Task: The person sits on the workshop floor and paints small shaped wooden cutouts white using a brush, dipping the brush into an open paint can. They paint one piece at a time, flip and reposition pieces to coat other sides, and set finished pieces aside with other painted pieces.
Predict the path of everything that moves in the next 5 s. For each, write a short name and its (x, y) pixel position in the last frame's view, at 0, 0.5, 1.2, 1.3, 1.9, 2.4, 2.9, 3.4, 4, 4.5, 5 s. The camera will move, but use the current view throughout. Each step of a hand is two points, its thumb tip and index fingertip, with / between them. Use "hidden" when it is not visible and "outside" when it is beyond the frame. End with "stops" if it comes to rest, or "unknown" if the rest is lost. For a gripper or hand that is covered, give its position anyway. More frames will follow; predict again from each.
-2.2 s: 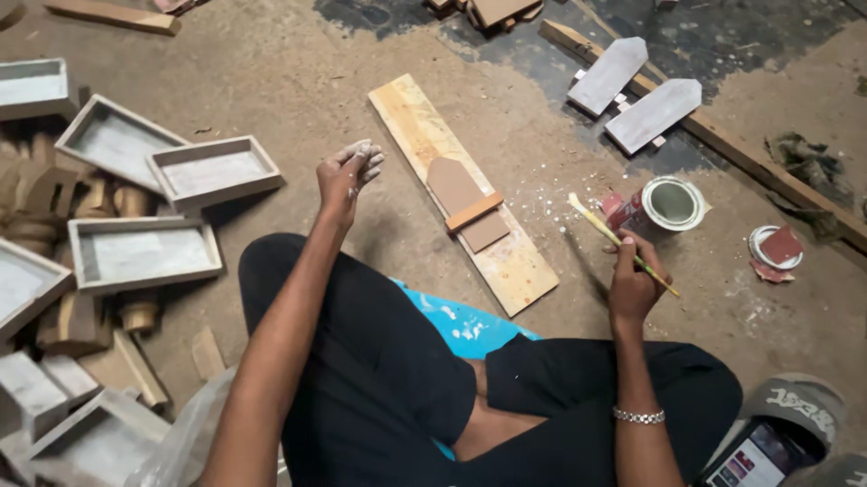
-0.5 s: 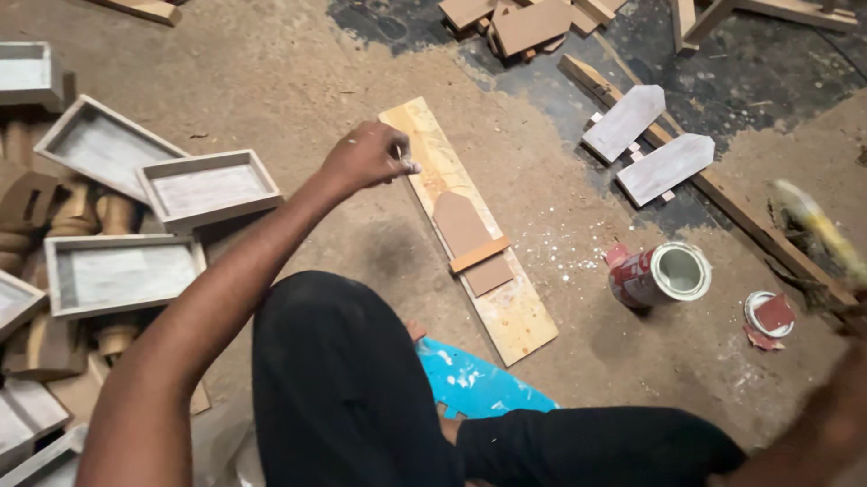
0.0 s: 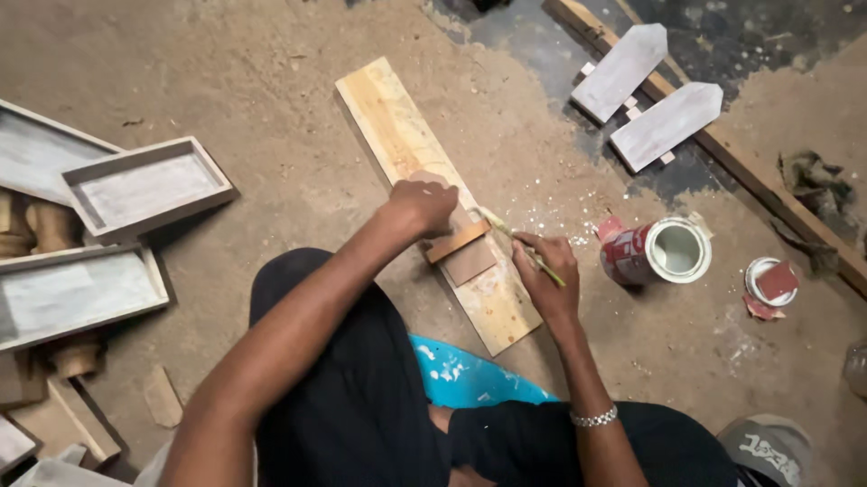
yellow-green paintbrush: (522, 246) (550, 249) (633, 323) (708, 325) (690, 268) (724, 290) (747, 322) (717, 327) (494, 319) (507, 307) (479, 318)
left hand: (442, 219)/(447, 202) (442, 227)/(447, 216) (452, 247)/(469, 215) (458, 244)/(488, 206) (449, 255)/(492, 225) (439, 262)/(490, 222) (441, 262)/(488, 214) (446, 288)/(491, 216) (442, 274)/(486, 216) (443, 264)/(490, 213) (451, 256)/(491, 213)
right hand: (517, 246)/(520, 235) (546, 254)/(551, 239) (630, 320)/(637, 309) (704, 341)/(709, 325) (674, 262)/(681, 258) (729, 283)/(728, 284) (762, 325)/(753, 310) (732, 338)/(720, 323) (497, 325)/(500, 312) (498, 316)/(503, 302) (480, 321)/(485, 306)

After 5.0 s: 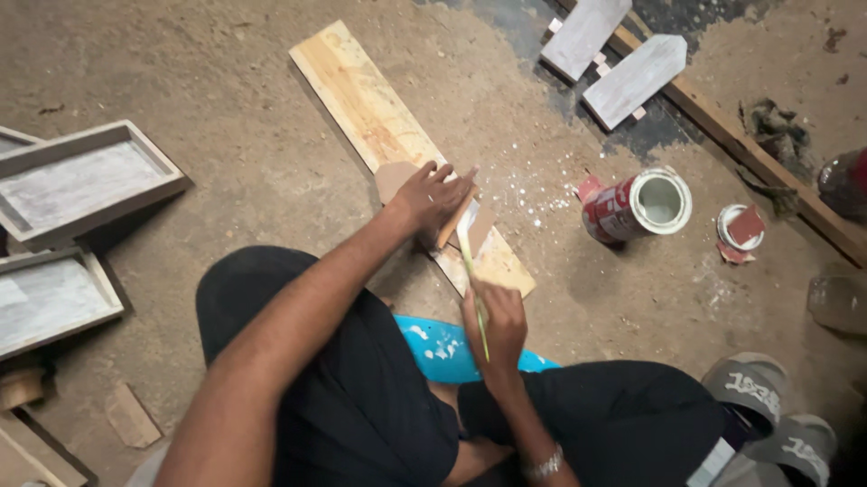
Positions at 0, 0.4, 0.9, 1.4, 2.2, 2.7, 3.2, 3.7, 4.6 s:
yellow-green paintbrush: (473, 288) (467, 295) (487, 301) (498, 274) (546, 324) (553, 357) (600, 365) (511, 243) (485, 254)
pointed wooden cutout with orange crossbar: (433, 208) (431, 208) (432, 208) (429, 209) (431, 204) (428, 208) (430, 213) (421, 198) (411, 190)
left hand: (433, 231)/(471, 181) (433, 239)/(468, 174) (434, 239)/(468, 177) (437, 249)/(471, 169) (449, 207)/(475, 164) (434, 258)/(472, 173) (437, 263)/(469, 175) (437, 237)/(447, 163) (428, 233)/(439, 156)
right hand: (474, 292)/(477, 275) (467, 302)/(471, 285) (484, 304)/(487, 287) (490, 290)/(494, 271) (544, 325)/(549, 308) (555, 367)/(565, 342) (602, 374)/(613, 351) (512, 244)/(518, 226) (479, 255)/(479, 234)

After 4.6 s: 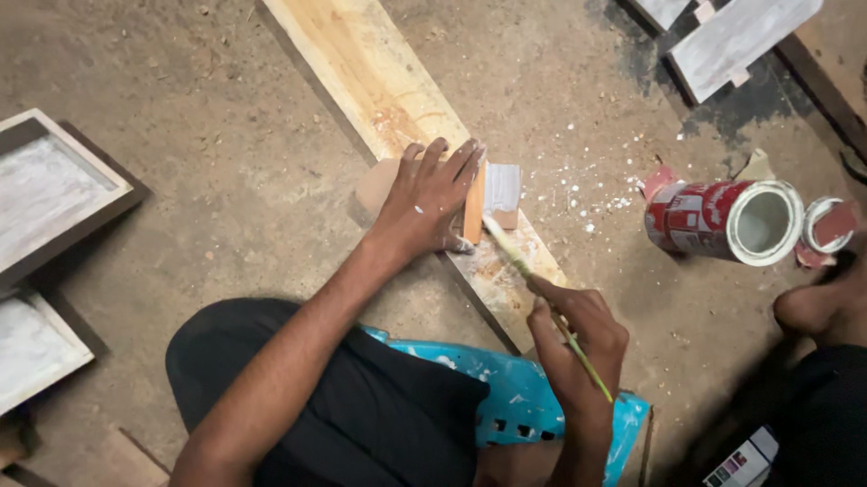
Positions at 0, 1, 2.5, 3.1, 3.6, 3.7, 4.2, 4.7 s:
yellow-green paintbrush: (545, 303) (515, 313) (532, 316) (529, 298) (553, 301) (543, 263) (515, 274) (542, 221)
left hand: (460, 246)/(480, 150) (447, 238)/(473, 153) (449, 241)/(474, 153) (453, 244)/(480, 148) (448, 227)/(476, 149) (453, 243)/(474, 155) (450, 195)/(490, 139) (446, 230)/(474, 148)
right hand: (536, 303)/(537, 275) (509, 332)/(515, 308) (526, 326)/(534, 301) (524, 306)/(532, 282) (542, 295)/(549, 271) (537, 276)/(546, 251) (512, 279)/(518, 256) (536, 233)/(537, 208)

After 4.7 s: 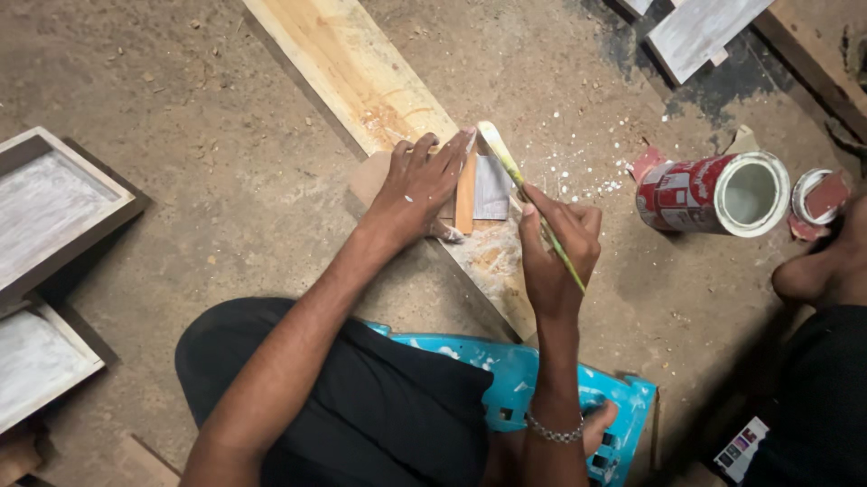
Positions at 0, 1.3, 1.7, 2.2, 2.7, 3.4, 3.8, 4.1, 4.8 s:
yellow-green paintbrush: (532, 206) (540, 282) (545, 226) (555, 221) (558, 219) (532, 229) (549, 239) (546, 278) (565, 265)
left hand: (442, 224)/(463, 141) (440, 218)/(462, 148) (442, 204)/(466, 147) (442, 227)/(467, 145) (441, 195)/(474, 138) (445, 211)/(469, 143) (436, 224)/(462, 148) (437, 227)/(463, 146) (441, 237)/(462, 146)
right hand: (527, 217)/(527, 193) (526, 282)/(529, 262) (539, 228)/(540, 207) (547, 223)/(548, 200) (550, 221)/(552, 201) (526, 230)/(524, 210) (541, 234)/(539, 217) (534, 271)/(530, 252) (553, 261)/(552, 248)

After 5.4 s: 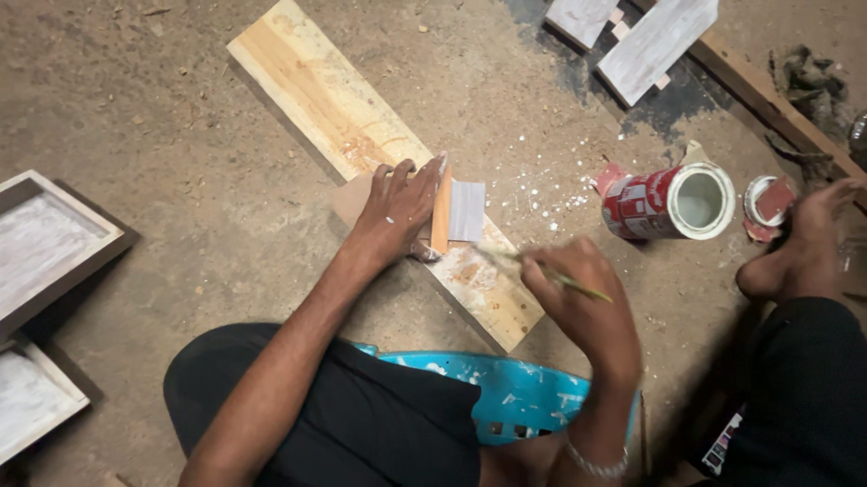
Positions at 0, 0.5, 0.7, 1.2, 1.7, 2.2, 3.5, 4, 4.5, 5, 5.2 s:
yellow-green paintbrush: (539, 268) (802, 300) (751, 217) (783, 271) (745, 301) (598, 291) (471, 276) (518, 277) (528, 274) (523, 270) (480, 287)
pointed wooden cutout with orange crossbar: (412, 207) (410, 203) (414, 204) (403, 214) (432, 219) (434, 226) (447, 220) stops
left hand: (423, 260)/(436, 169) (417, 221)/(397, 150) (409, 232)/(425, 169) (411, 204)/(421, 192) (421, 207)/(403, 184) (399, 258)/(429, 170) (425, 266)/(418, 173) (425, 270)/(414, 173) (424, 272)/(416, 172) (423, 271)/(414, 176) (422, 259)/(413, 169)
right hand: (529, 271)/(526, 253) (795, 286)/(802, 270) (744, 205)/(747, 204) (782, 260)/(777, 250) (759, 317)/(752, 298) (625, 312)/(619, 300) (472, 282)/(479, 263) (509, 278)/(514, 263) (520, 272)/(524, 261) (516, 271)/(520, 262) (488, 280)/(483, 276)

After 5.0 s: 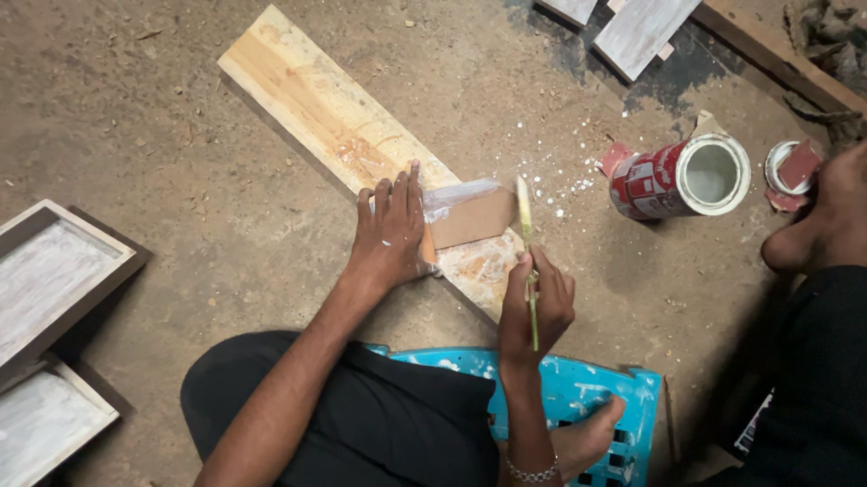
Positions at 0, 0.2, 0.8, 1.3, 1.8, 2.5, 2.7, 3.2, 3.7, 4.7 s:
yellow-green paintbrush: (528, 261) (485, 281) (511, 274) (522, 277) (540, 279) (659, 311) (774, 268) (776, 219) (753, 275) (528, 277)
left hand: (429, 269)/(411, 174) (427, 256)/(410, 167) (428, 274)/(411, 178) (430, 275)/(412, 175) (431, 275)/(410, 172) (430, 268)/(412, 170) (427, 272)/(413, 174) (421, 280)/(413, 172) (414, 261)/(420, 182) (409, 261)/(418, 172)
right hand: (521, 262)/(525, 253) (493, 274)/(489, 270) (513, 272)/(512, 259) (519, 274)/(517, 262) (534, 279)/(535, 268) (660, 285)/(663, 277) (779, 256)/(783, 245) (778, 207)/(777, 203) (775, 291)/(764, 284) (537, 284)/(534, 274)

